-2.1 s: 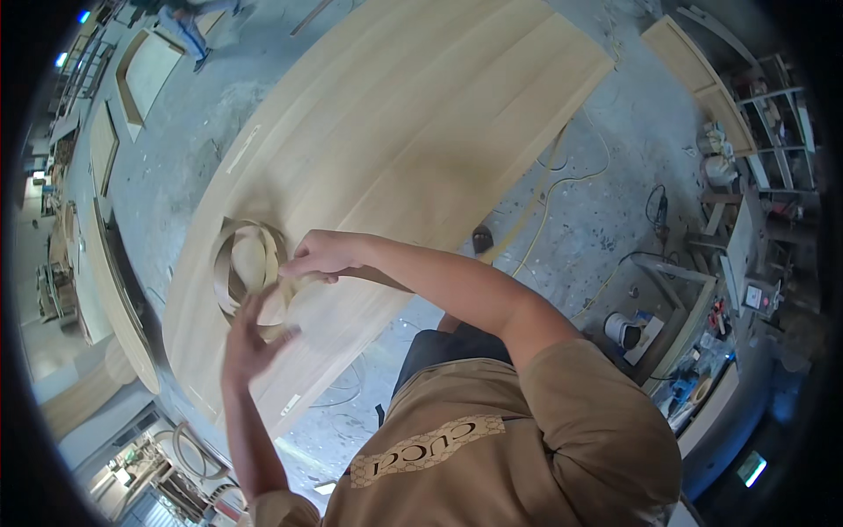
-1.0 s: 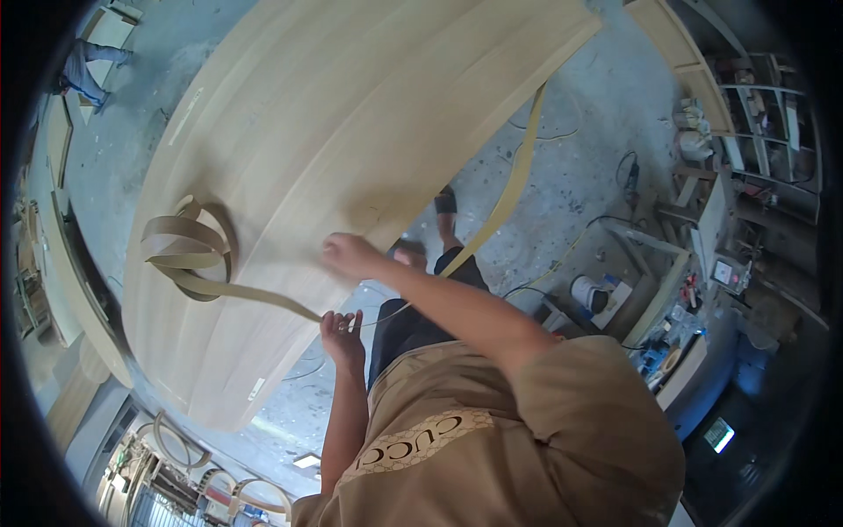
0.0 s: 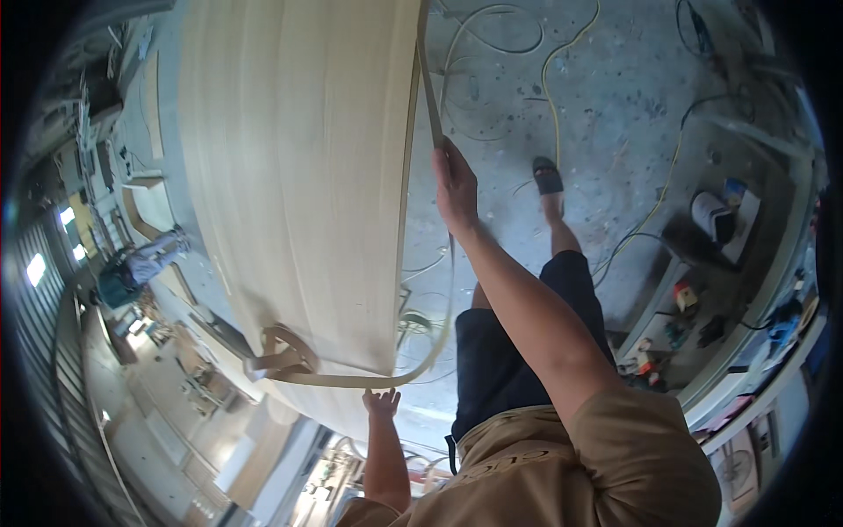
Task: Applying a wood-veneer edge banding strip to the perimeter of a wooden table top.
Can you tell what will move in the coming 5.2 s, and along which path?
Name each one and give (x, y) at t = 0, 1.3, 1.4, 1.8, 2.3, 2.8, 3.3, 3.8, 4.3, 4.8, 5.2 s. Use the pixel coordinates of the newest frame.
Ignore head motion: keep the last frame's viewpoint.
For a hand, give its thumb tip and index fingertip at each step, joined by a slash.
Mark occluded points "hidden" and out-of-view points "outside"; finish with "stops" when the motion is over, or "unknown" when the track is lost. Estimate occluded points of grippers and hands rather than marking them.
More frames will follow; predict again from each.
coiled wood-veneer edge banding strip: (375, 382) (394, 360) (394, 360) (393, 359) (393, 360) (398, 361) (380, 359) (394, 356) (387, 380) (374, 387) (372, 398)
left hand: (363, 384)/(374, 388) (385, 109)/(374, 67) (384, 109)/(373, 68) (386, 109)/(375, 67) (399, 115)/(375, 67) (406, 122)/(381, 72) (395, 115)/(392, 76) (399, 106)/(392, 69) (383, 104)/(382, 72) (377, 282)/(378, 251) (377, 277)/(380, 249)
right hand: (437, 153)/(439, 141) (394, 212)/(409, 188) (393, 212)/(408, 188) (392, 212)/(409, 187) (388, 212)/(405, 188) (419, 163)/(426, 136) (429, 67)/(428, 55) (439, 137)/(435, 114) (424, 322)/(429, 299) (414, 358)/(420, 339) (404, 354)/(407, 335)

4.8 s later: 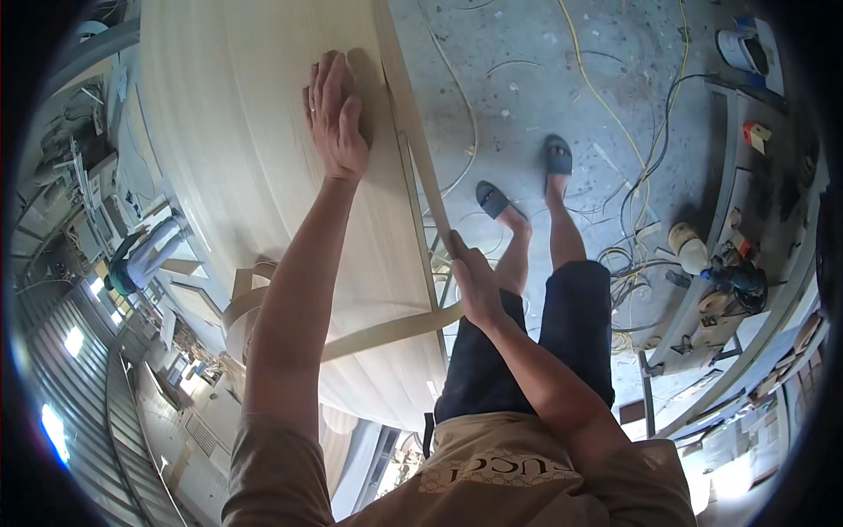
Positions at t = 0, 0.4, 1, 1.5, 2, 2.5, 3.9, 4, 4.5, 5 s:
coiled wood-veneer edge banding strip: (402, 328) (399, 347) (398, 352) (396, 352) (394, 355) (396, 351) (386, 333) (381, 331) (392, 337) (390, 337)
left hand: (352, 98)/(346, 55) (353, 95)/(349, 54) (358, 94)/(344, 53) (357, 90)/(343, 52) (363, 93)/(350, 50) (362, 92)/(356, 51) (374, 101)/(361, 59) (376, 103)/(364, 60) (374, 103)/(361, 62) (364, 102)/(355, 64)
right hand: (457, 263)/(459, 233) (438, 259)/(437, 229) (426, 262)/(424, 232) (424, 262)/(424, 233) (425, 264)/(426, 233) (426, 266)/(432, 231) outside outside (407, 180)/(431, 140) outside

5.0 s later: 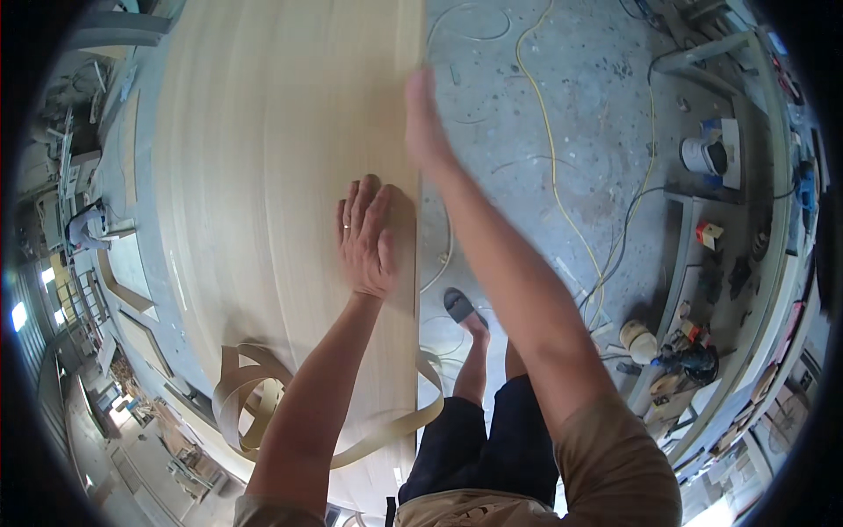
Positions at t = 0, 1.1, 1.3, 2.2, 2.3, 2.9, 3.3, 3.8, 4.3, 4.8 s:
coiled wood-veneer edge banding strip: (389, 432) (299, 468) (293, 473) (334, 491) (327, 505) (404, 506) outside outside (409, 524) (402, 523)
left hand: (389, 228)/(383, 186) (422, 217)/(402, 178) (418, 248)/(387, 205) (216, 503)/(215, 499) outside/(264, 522) (371, 507)/(379, 499) (390, 505)/(407, 511) (389, 435)/(381, 416) (395, 415)/(388, 390) (395, 407)/(381, 386)
right hand: (412, 84)/(422, 76) (440, 361)/(446, 335) (450, 377)/(455, 350) (450, 380)/(451, 373) (457, 380)/(454, 374) (476, 450)/(466, 450) (477, 451)/(474, 457) (431, 454)/(430, 458) (412, 458)/(407, 460) (406, 458)/(401, 460)

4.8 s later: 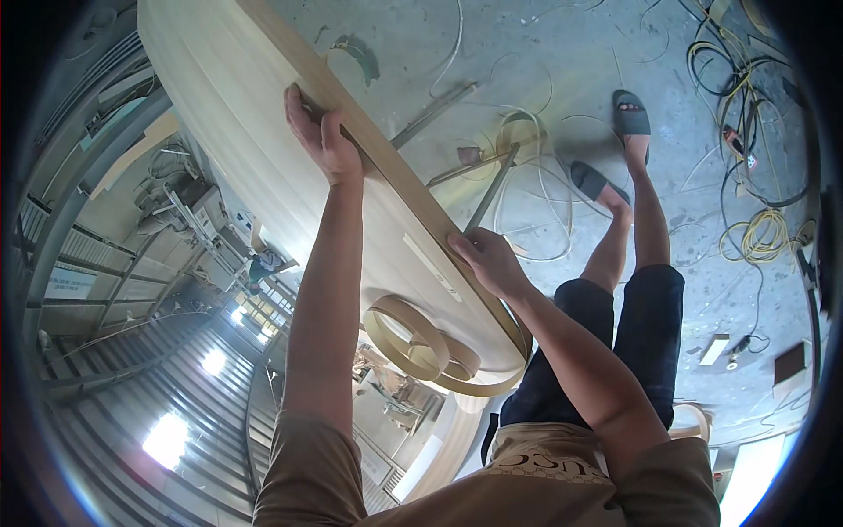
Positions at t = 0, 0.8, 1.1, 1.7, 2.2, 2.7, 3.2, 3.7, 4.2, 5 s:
coiled wood-veneer edge banding strip: (468, 389) (467, 386) (467, 387) (401, 384) (179, 309) (192, 321) (278, 362) (374, 348) (259, 346) (534, 350)
left hand: (333, 108)/(296, 85) (335, 104)/(297, 85) (348, 106)/(297, 86) (314, 132)/(307, 118) (335, 111)/(315, 104) (348, 104)/(323, 100) (344, 111)/(323, 103) (321, 112)/(315, 92) (324, 103)/(311, 88) (303, 87)/(296, 76)
right hand: (452, 237)/(465, 255) (446, 237)/(460, 255) (449, 239)/(469, 257) (400, 148)/(402, 124) outside outside (381, 43)/(371, 70) outside outside (503, 236)/(499, 213)

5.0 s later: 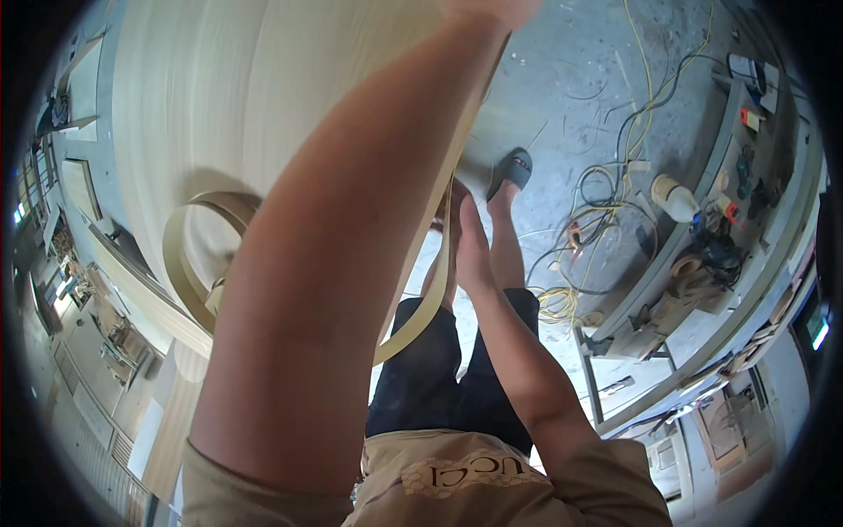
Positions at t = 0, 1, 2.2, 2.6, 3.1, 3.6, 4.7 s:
coiled wood-veneer edge banding strip: (408, 332) (333, 345) (276, 329) (270, 359) (293, 378) (280, 372) (281, 373)
left hand: outside (293, 325)/(283, 311) (186, 289)/(193, 263) (176, 285)/(155, 268) (410, 203)/(379, 128) (395, 195)/(370, 118) (397, 198)/(371, 118)
right hand: (468, 198)/(446, 173) (397, 321)/(396, 305) (408, 327)/(392, 332) (388, 328)/(379, 341) (365, 331)/(358, 346) stops

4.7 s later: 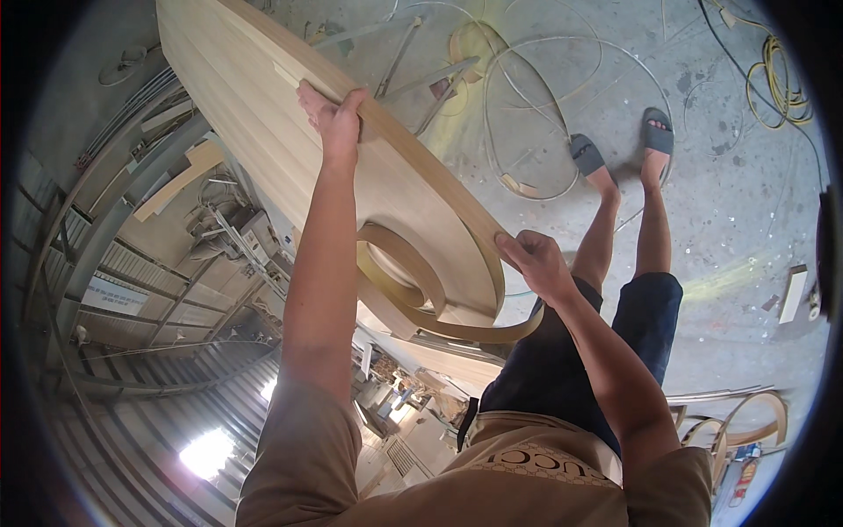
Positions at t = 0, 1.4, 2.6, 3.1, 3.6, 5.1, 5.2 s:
coiled wood-veneer edge banding strip: (454, 331) (467, 333) (468, 327) (473, 336) (455, 333) (449, 331) (443, 327)
left hand: (363, 87)/(302, 84) (354, 93)/(325, 83) (351, 79)/(322, 70) (342, 85)/(312, 77) (340, 79)/(308, 70) (395, 270)/(410, 252) (383, 265)/(391, 247)
right hand: (500, 237)/(517, 265) (418, 83)/(423, 84) (452, 86)/(450, 96) (521, 188)/(513, 183) (562, 267)/(557, 285) (567, 291)/(562, 306) (565, 292)/(559, 306)

